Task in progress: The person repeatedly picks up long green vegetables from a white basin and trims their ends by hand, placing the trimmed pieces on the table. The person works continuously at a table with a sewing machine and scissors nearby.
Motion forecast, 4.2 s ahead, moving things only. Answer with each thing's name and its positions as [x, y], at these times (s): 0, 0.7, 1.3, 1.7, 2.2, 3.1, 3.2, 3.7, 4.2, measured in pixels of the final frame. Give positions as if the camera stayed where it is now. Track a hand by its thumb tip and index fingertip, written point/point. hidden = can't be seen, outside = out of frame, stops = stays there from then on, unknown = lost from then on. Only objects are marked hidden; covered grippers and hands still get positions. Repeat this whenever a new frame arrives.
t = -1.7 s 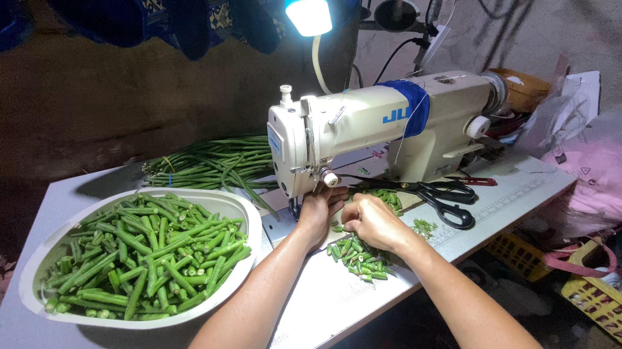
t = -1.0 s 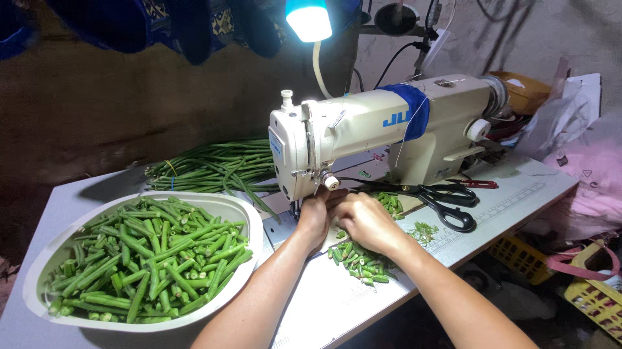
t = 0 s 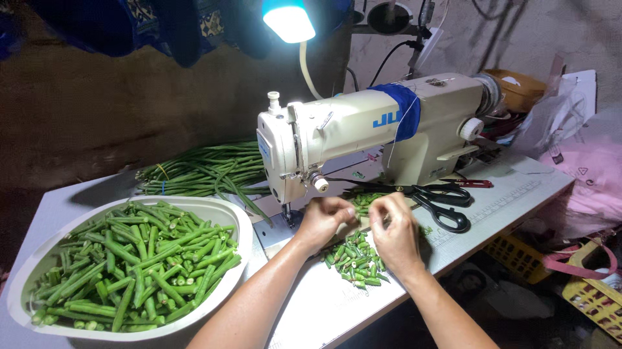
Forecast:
left hand: [353, 212]/[354, 211] [344, 208]/[343, 205] [339, 206]/[344, 202] [335, 208]/[345, 199] [334, 208]/[344, 200] [334, 207]/[344, 201] [334, 207]/[345, 202] [332, 206]/[342, 201] [326, 207]/[340, 201]
right hand: [372, 210]/[372, 213] [427, 217]/[423, 219] [387, 221]/[385, 220] [392, 206]/[389, 206] [403, 240]/[397, 237] [408, 213]/[401, 218] [397, 203]/[394, 206] [375, 185]/[376, 180] [361, 231]/[353, 233]

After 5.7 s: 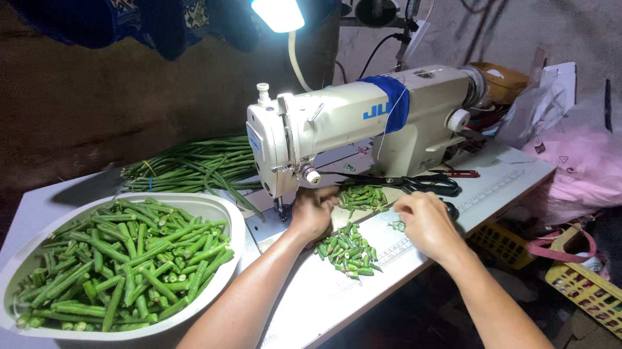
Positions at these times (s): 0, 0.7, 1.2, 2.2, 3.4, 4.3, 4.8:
left hand: [330, 201]/[335, 191] [324, 195]/[331, 190] [343, 207]/[343, 201] [337, 199]/[336, 196] [320, 194]/[332, 185] [320, 192]/[334, 192] [325, 194]/[337, 193]
right hand: [403, 217]/[396, 212] [344, 226]/[344, 231] [351, 200]/[353, 203] [368, 203]/[362, 208] [343, 207]/[341, 206] [354, 212]/[348, 210] [350, 223]/[349, 228]

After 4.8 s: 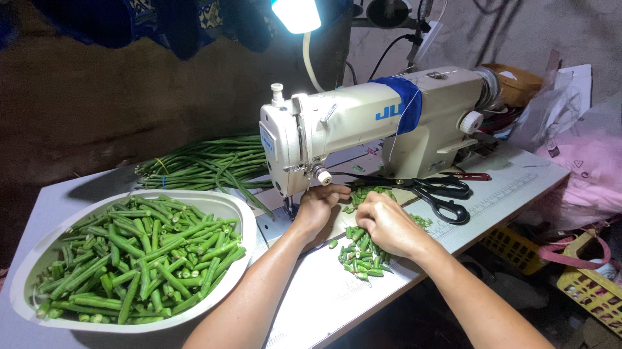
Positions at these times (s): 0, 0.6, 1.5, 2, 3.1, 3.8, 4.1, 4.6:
left hand: [336, 194]/[348, 193] [338, 195]/[349, 193] [340, 195]/[349, 192] [356, 211]/[356, 207] [343, 199]/[345, 193] [349, 221]/[349, 217] [347, 217]/[349, 214] [345, 211]/[347, 208]
right hand: [361, 222]/[360, 227] [362, 217]/[363, 218] [359, 226]/[360, 225] [361, 201]/[364, 203] [407, 213]/[406, 209] [369, 217]/[364, 213] [361, 201]/[359, 201] [376, 204]/[377, 206]

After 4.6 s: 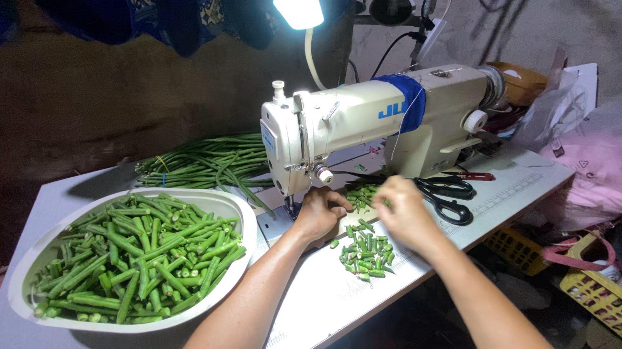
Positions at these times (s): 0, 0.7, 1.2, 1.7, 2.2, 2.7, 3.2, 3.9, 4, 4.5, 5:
left hand: [346, 211]/[349, 207] [351, 205]/[355, 202] [363, 203]/[365, 200] [337, 196]/[341, 193] [334, 197]/[340, 195] [334, 195]/[341, 196] [330, 188]/[338, 193] [340, 192]/[341, 191] [341, 194]/[342, 189] [351, 199]/[351, 196] [366, 206]/[366, 199]
right hand: [377, 204]/[379, 206] [377, 218]/[376, 215] [387, 205]/[378, 206] [393, 215]/[378, 216] [374, 227]/[373, 226] [386, 221]/[366, 205] [405, 208]/[387, 199] [389, 230]/[387, 228] [400, 224]/[395, 223] [372, 216]/[373, 204] [374, 218]/[375, 213]

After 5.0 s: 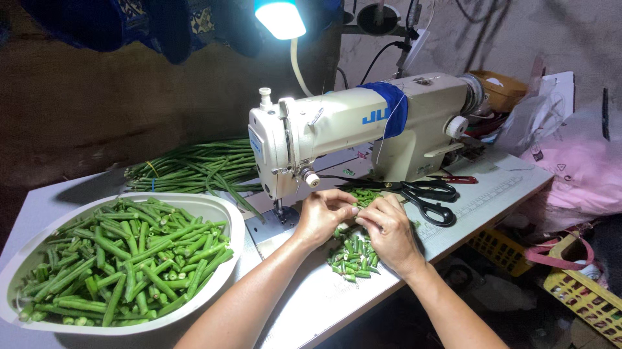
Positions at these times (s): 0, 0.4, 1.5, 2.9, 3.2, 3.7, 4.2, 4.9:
left hand: [353, 208]/[353, 202] [357, 208]/[358, 201] [357, 208]/[357, 201] [333, 203]/[338, 197] [346, 203]/[351, 200] [361, 210]/[362, 205] [357, 209]/[355, 200] [358, 212]/[358, 199]
right hand: [360, 220]/[361, 215] [367, 215]/[368, 211] [364, 217]/[366, 213] [383, 220]/[383, 216] [368, 213]/[371, 208] stops

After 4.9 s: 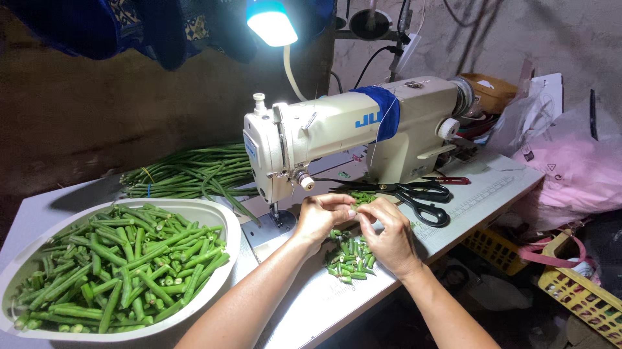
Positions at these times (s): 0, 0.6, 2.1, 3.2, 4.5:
left hand: [352, 213]/[352, 201] [360, 216]/[361, 206] [346, 224]/[350, 221] [352, 219]/[350, 215] [325, 205]/[329, 201]
right hand: [361, 217]/[360, 211] [363, 215]/[365, 212] [362, 220]/[363, 222] [359, 220]/[359, 216] [370, 230]/[366, 226]

